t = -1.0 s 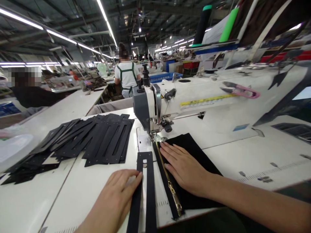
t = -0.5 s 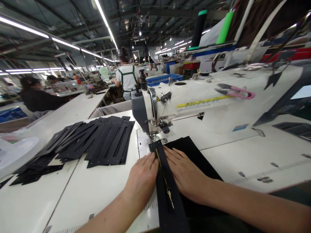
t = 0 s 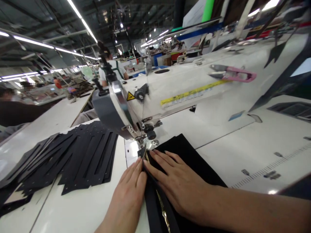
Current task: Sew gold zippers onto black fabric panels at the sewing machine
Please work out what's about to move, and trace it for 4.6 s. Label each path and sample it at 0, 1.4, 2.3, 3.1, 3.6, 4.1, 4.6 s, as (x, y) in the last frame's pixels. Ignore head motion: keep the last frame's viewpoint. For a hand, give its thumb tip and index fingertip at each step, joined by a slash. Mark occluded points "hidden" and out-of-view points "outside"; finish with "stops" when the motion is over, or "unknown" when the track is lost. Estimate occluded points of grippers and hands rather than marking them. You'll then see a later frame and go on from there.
black fabric panel with gold zipper: (190, 173) (177, 159) (176, 154) (177, 161) (176, 157) (175, 163) (176, 162)
black slotted zipper facing strip: (156, 194) (151, 173) (150, 169) (154, 177) (152, 171) (148, 174) (146, 166)
left hand: (142, 181)/(149, 171) (139, 168)/(147, 160) (138, 165)/(147, 155) (142, 164)/(148, 156) (141, 160)/(148, 154) (135, 167)/(145, 156) (138, 181)/(149, 169)
right hand: (159, 181)/(144, 163) (159, 168)/(143, 156) (158, 164)/(143, 152) (158, 163)/(144, 152) (154, 162)/(142, 150) (170, 207)/(158, 199) (175, 216)/(163, 207)

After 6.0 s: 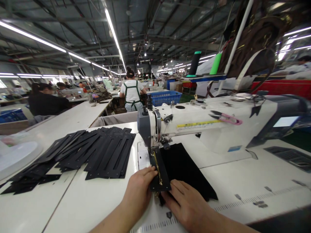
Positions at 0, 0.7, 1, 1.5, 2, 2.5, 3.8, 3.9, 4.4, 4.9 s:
black fabric panel with gold zipper: (182, 171) (184, 170) (183, 167) (180, 157) (178, 153) (177, 150) (176, 150) (178, 150) (179, 149) (176, 150)
black slotted zipper facing strip: (157, 168) (163, 173) (162, 170) (160, 160) (158, 155) (154, 154) (157, 157) stops
left hand: (148, 184)/(160, 174) (154, 179)/(161, 174) (155, 175)/(161, 171) (155, 167)/(159, 164) (149, 163)/(156, 161) (151, 163)/(157, 162) (152, 166)/(157, 164) (153, 165)/(158, 164) (154, 165)/(159, 164) (155, 173)/(159, 171)
right hand: (171, 197)/(165, 196) (174, 199)/(163, 190) (171, 193)/(162, 186) (167, 176)/(158, 172) (161, 168)/(157, 168) (156, 165)/(157, 159) (160, 157)/(162, 159) (161, 156)/(163, 158) (161, 149)/(162, 152) (168, 166)/(162, 166)

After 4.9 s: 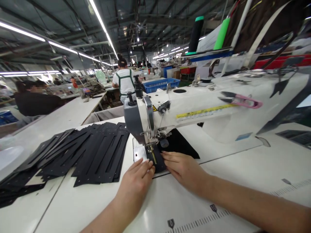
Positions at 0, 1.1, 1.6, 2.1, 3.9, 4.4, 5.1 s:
black fabric panel with gold zipper: (176, 145) (175, 139) (175, 138) (175, 139) (179, 166) (188, 169) (182, 166)
black slotted zipper facing strip: (155, 154) (154, 150) (153, 150) (153, 151) (175, 154) (173, 148) (174, 147)
left hand: (151, 174)/(157, 171) (149, 157)/(152, 156) (149, 157)/(151, 157) (148, 157)/(151, 157) (174, 186)/(180, 188) (193, 187)/(198, 178) (145, 160)/(150, 158)
right hand: (167, 164)/(161, 164) (162, 150)/(159, 155) stops

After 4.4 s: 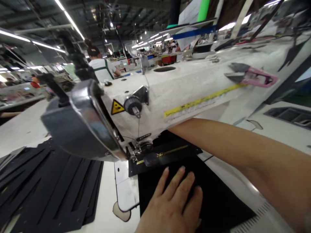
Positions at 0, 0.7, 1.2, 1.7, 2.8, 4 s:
black fabric panel with gold zipper: (187, 181) (179, 182) (173, 180) (177, 176) (178, 174) (172, 179)
black slotted zipper facing strip: (164, 154) (165, 155) (162, 151) (163, 149) (165, 145) (164, 155)
left hand: (199, 211)/(200, 192) (128, 182)/(136, 175) (126, 178)/(135, 178) (132, 181)/(139, 173) (134, 174)/(139, 170) (125, 193)/(135, 182)

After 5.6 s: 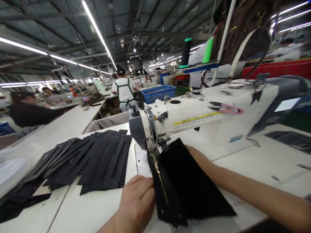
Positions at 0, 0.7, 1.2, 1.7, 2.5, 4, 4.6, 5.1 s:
black fabric panel with gold zipper: (190, 181) (186, 187) (190, 183) (188, 184) (189, 185) (177, 166) (177, 166) (177, 162)
black slotted zipper facing strip: (163, 184) (166, 190) (168, 188) (164, 188) (167, 193) (163, 178) (159, 175) (158, 171)
left hand: (153, 191)/(161, 195) (151, 175)/(156, 176) (151, 172)/(155, 174) (148, 170)/(152, 162) (153, 171)/(158, 168) (153, 168)/(157, 166) (150, 176)/(157, 170) (152, 173)/(158, 170)
right hand: (172, 162)/(171, 157) (182, 147)/(175, 140) (174, 143)/(177, 144) (161, 163)/(154, 162) (160, 170)/(156, 159) (161, 165)/(155, 157) (171, 194)/(161, 188) (167, 188)/(160, 185)

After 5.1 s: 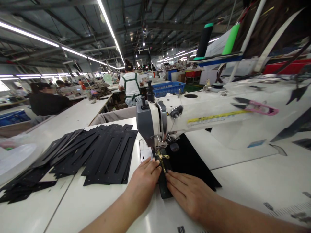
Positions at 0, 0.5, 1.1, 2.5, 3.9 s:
black fabric panel with gold zipper: (186, 163) (184, 160) (184, 161) (185, 152) (181, 145)
black slotted zipper facing strip: (163, 170) (165, 168) (165, 168) (162, 157) (159, 153)
left hand: (157, 172)/(163, 169) (157, 171)/(164, 167) (157, 171)/(164, 166) (159, 166)/(163, 166) (157, 159)/(160, 161)
right hand: (174, 190)/(165, 186) (166, 160)/(169, 160) (164, 147)/(165, 150) (168, 172)/(163, 169) (166, 160)/(160, 157)

